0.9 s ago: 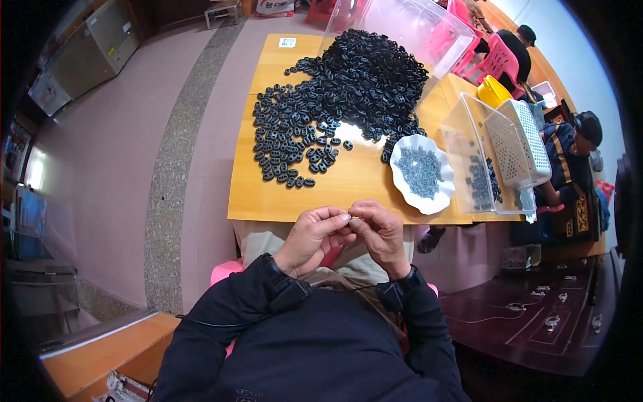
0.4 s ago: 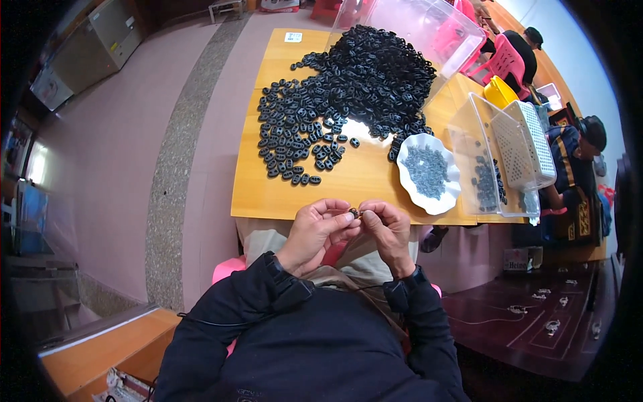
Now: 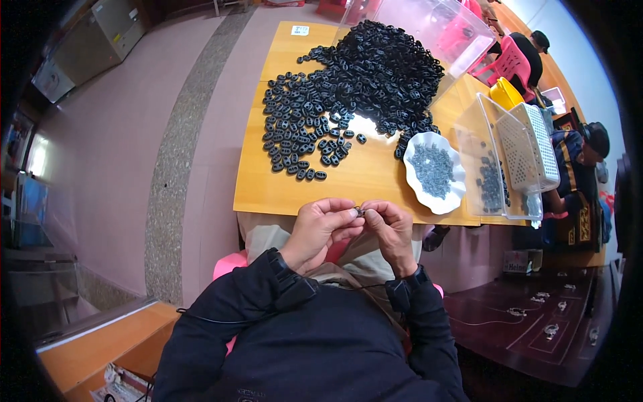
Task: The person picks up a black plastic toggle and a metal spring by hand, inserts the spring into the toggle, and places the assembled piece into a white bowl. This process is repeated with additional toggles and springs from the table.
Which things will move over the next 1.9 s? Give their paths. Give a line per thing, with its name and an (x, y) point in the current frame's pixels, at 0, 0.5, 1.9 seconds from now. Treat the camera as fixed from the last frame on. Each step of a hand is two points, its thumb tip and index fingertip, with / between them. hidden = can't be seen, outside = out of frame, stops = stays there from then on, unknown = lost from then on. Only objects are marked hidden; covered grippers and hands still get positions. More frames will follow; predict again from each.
right hand: (369, 212)/(364, 209) (367, 215)/(365, 214) (368, 142)/(370, 138)

